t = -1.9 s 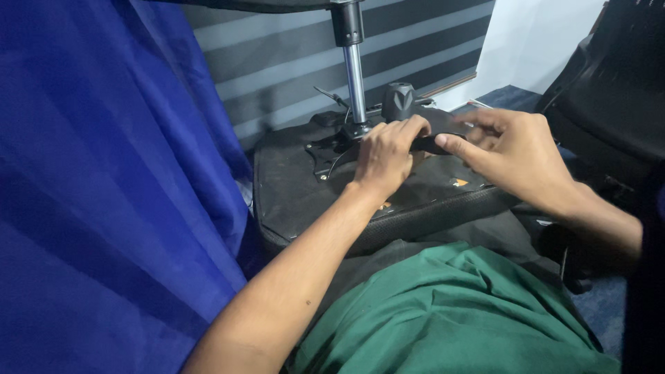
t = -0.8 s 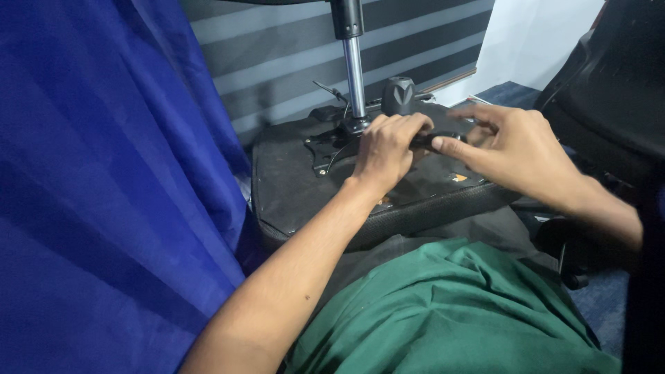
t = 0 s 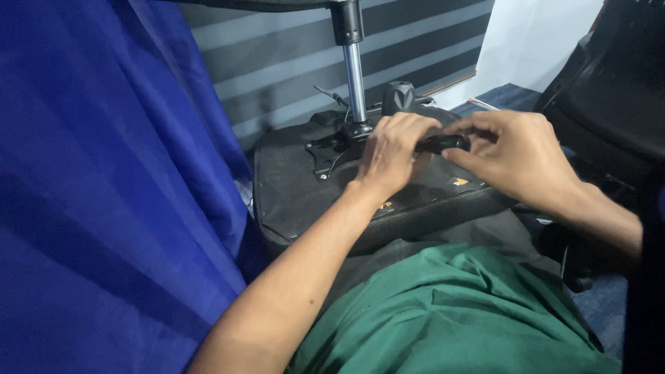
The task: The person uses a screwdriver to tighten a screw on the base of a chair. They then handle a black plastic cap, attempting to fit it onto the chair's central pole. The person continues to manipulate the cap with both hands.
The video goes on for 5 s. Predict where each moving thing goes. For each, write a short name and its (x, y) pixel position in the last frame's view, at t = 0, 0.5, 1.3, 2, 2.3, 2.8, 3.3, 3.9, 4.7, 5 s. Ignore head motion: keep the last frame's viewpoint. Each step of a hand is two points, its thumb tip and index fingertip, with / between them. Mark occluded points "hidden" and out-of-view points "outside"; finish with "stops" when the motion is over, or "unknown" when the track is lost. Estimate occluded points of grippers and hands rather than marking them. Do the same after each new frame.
black-handled screwdriver: (432, 143) (425, 149) (437, 146) (444, 145) (429, 145) (435, 147) (438, 151) (431, 150) (447, 155) (438, 153)
left hand: (423, 148)/(435, 126) (421, 144)/(424, 133) (427, 155)/(435, 131) (426, 152)/(443, 131) (422, 143)/(425, 132) (426, 145)/(431, 137) (431, 147)/(434, 138) (418, 153)/(434, 138) (427, 160)/(448, 142) (429, 157)/(436, 140)
right hand: (453, 157)/(455, 132) (447, 159)/(461, 135) (457, 162)/(458, 137) (459, 160)/(455, 132) (449, 162)/(465, 137) (455, 167)/(457, 121) (452, 168)/(448, 127) (456, 162)/(469, 132) (449, 174)/(451, 131) (456, 167)/(457, 142)

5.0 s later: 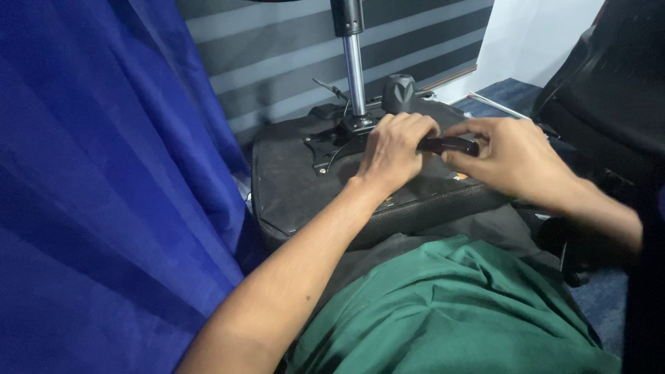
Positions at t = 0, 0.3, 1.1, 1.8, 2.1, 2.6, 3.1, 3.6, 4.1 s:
right hand: (454, 159)/(455, 134) (445, 160)/(450, 125) (456, 162)/(453, 136) (448, 158)/(445, 122) (457, 169)/(450, 137) (455, 160)/(441, 129) (453, 161)/(438, 129) (452, 160)/(440, 124) (455, 157)/(448, 123)

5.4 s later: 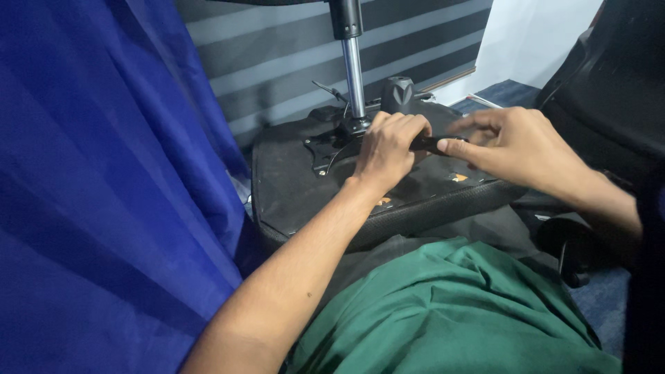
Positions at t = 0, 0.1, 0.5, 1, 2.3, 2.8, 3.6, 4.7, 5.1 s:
black-handled screwdriver: (428, 143) (428, 146) (436, 138) (440, 141) (442, 145) (444, 144) (434, 145) (441, 139) (439, 131)
left hand: (426, 148)/(427, 133) (420, 147)/(428, 133) (425, 146)/(432, 130) (426, 147)/(436, 128) (431, 155)/(444, 131) (429, 153)/(447, 128) (424, 145)/(436, 128) (415, 150)/(419, 91) (429, 140)/(441, 120)
right hand: (450, 154)/(461, 130) (451, 158)/(460, 139) (447, 157)/(454, 118) (461, 159)/(449, 125) (452, 165)/(444, 131) (457, 162)/(444, 125) (457, 158)/(462, 136) (462, 158)/(458, 126) (453, 148)/(458, 107)

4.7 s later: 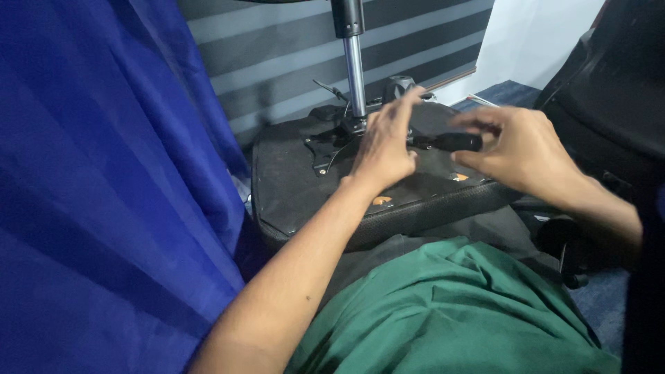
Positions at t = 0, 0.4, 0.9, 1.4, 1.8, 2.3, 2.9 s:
black-handled screwdriver: (443, 141) (441, 133) (442, 140) (440, 130) (442, 139) (466, 96) (482, 71)
left hand: (417, 152)/(421, 93) (431, 142)/(443, 122) (395, 147)/(388, 87) (437, 147)/(432, 124) (399, 141)/(412, 114) (417, 134)/(420, 127) (425, 126)/(439, 112)
right hand: (464, 161)/(461, 128) (455, 150)/(461, 109) (471, 154)/(446, 134) (461, 155)/(465, 119) (462, 157)/(446, 142) (492, 88)/(505, 59) (504, 25)/(497, 6)

